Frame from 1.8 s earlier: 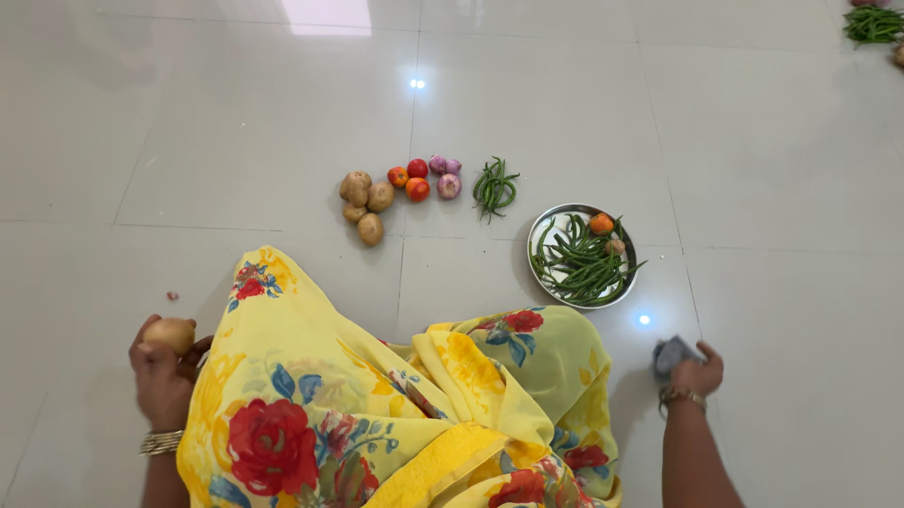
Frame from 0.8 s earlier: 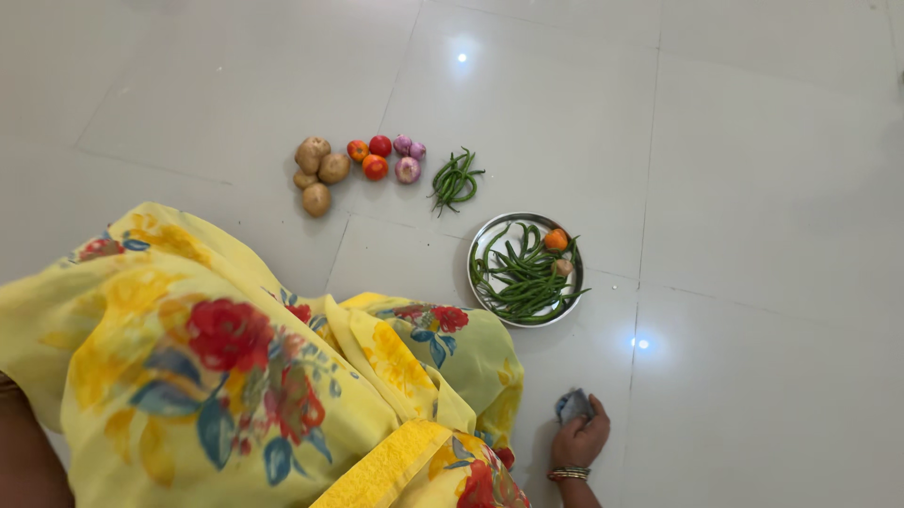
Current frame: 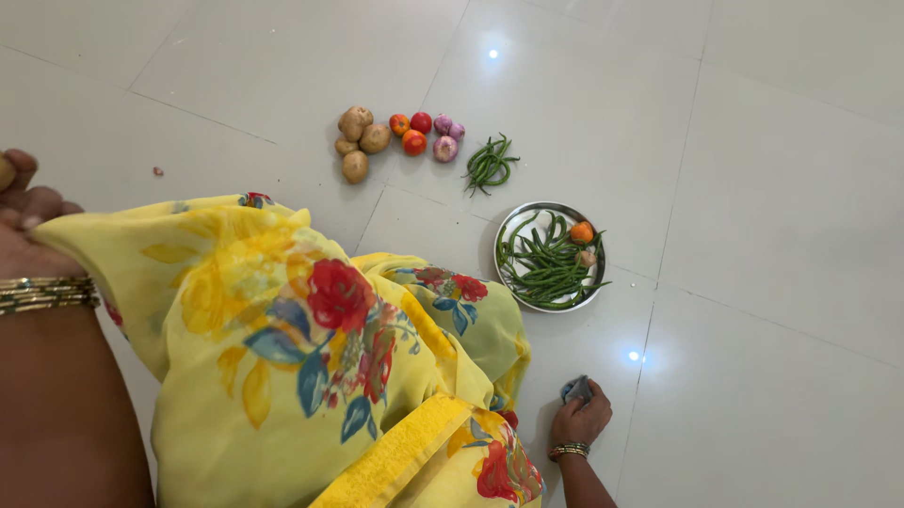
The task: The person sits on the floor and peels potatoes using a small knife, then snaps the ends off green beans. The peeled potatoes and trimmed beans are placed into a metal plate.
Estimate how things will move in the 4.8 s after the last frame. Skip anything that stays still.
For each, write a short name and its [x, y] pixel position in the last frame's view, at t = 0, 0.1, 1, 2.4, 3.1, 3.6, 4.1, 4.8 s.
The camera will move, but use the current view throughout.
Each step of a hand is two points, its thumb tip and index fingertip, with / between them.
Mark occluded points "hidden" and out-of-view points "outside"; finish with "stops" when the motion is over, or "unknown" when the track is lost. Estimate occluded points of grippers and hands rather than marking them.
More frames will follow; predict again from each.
brown potato: [4, 172] [1, 157] [331, 133] [388, 246] [404, 186] stops
small grey cloth: [576, 389] [575, 391] [573, 382] [575, 372] [533, 188] [412, 193] [407, 194] [414, 189]
left hand: outside/[38, 191] outside/[42, 171] [334, 139]/[345, 115] [409, 234]/[395, 250] [398, 164]/[408, 182] [391, 164]/[409, 174] [389, 167]/[408, 168] [386, 165]/[416, 171]
right hand: [582, 396]/[593, 378] [580, 396]/[591, 378] [577, 387]/[589, 368] [582, 378]/[595, 366] [532, 207]/[555, 191] [417, 199]/[415, 180] stops

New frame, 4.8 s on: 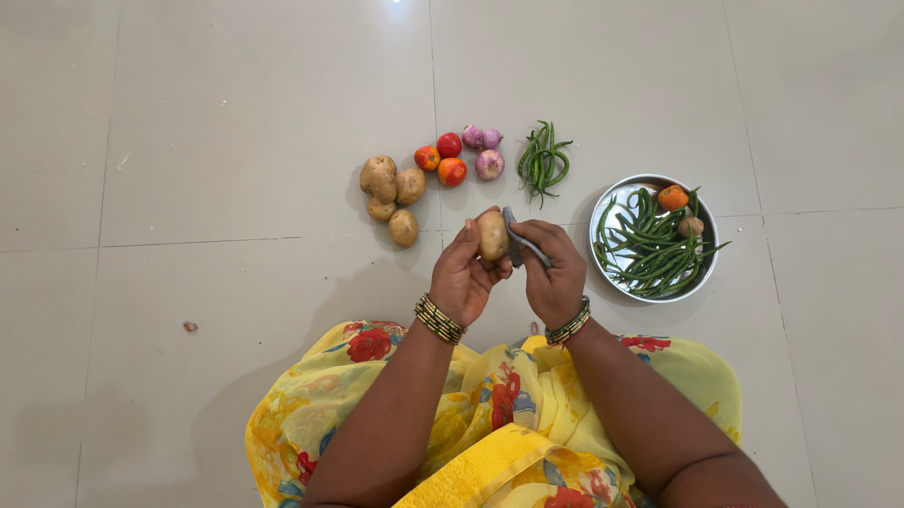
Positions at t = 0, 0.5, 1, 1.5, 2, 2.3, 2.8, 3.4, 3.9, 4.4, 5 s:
left hand: [467, 222]/[496, 212] [459, 220]/[489, 209] [459, 218]/[485, 208] [464, 219]/[492, 215] [467, 220]/[486, 231] [471, 223]/[480, 234] [475, 225]/[483, 236] [484, 232]/[494, 231] [485, 234]/[488, 228] [482, 233]/[479, 219] [490, 236]/[489, 220]

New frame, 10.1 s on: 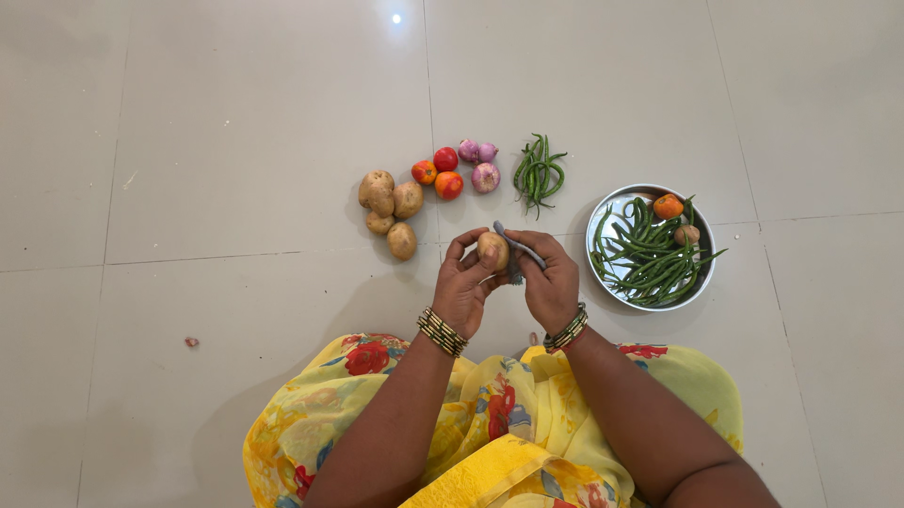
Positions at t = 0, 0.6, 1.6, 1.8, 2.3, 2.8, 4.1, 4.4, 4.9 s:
brown potato: [492, 251] [481, 249] [489, 260] [486, 256] [479, 255] [479, 261] [475, 253] [484, 265] [474, 261]
small grey cloth: [516, 250] [510, 254] [512, 248] [511, 250] [499, 250] [490, 251] stops
left hand: [489, 249]/[484, 231] [480, 247]/[471, 235] [500, 258]/[501, 242] [479, 247]/[495, 243] [460, 239]/[487, 244] [454, 240]/[484, 248] [451, 242]/[473, 237] [465, 238]/[491, 252] [448, 238]/[480, 256]
right hand: [521, 252]/[510, 234] [517, 257]/[504, 240] [520, 253]/[510, 236] [517, 256]/[506, 236] [514, 265]/[498, 242] [507, 272]/[489, 249] [507, 262]/[494, 239] [508, 264]/[492, 240] [504, 267]/[486, 245]

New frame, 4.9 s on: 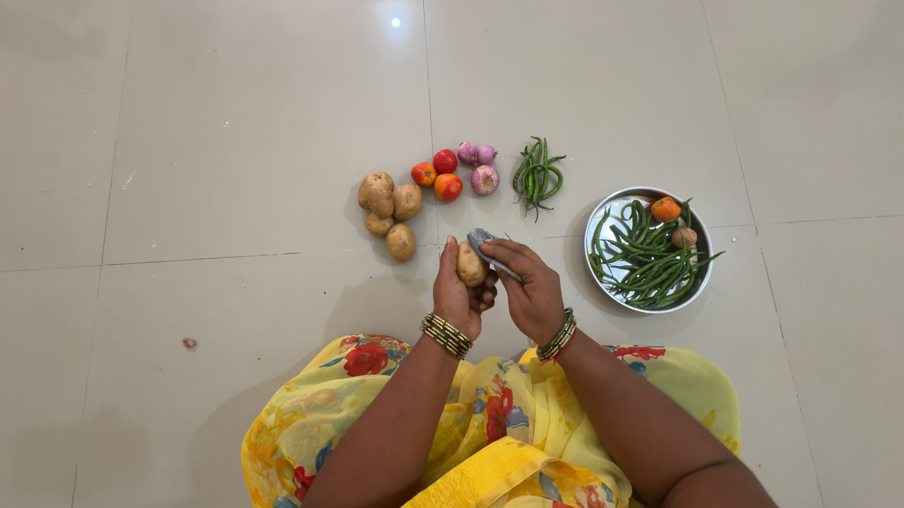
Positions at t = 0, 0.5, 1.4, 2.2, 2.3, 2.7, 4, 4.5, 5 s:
brown potato: [472, 262] [465, 261] [466, 267] [471, 249] [468, 246] [463, 242] [494, 255] stops
small grey cloth: [489, 250] [483, 250] [475, 254] [480, 244] [480, 247] [480, 244] [513, 258] stops
left hand: [447, 239]/[478, 258] [441, 237]/[465, 244] [450, 238]/[467, 248] [452, 220]/[467, 227] [452, 217]/[466, 227] [446, 218]/[460, 231] [486, 229]/[495, 250] [481, 229]/[491, 252] [480, 224]/[494, 234]
right hand: [502, 268]/[484, 246] [498, 273]/[478, 250] [495, 277]/[475, 256] [495, 267]/[477, 244] [493, 270]/[477, 246] [492, 247]/[475, 232] [512, 261]/[508, 245] [513, 256]/[509, 241] [504, 259]/[505, 239]

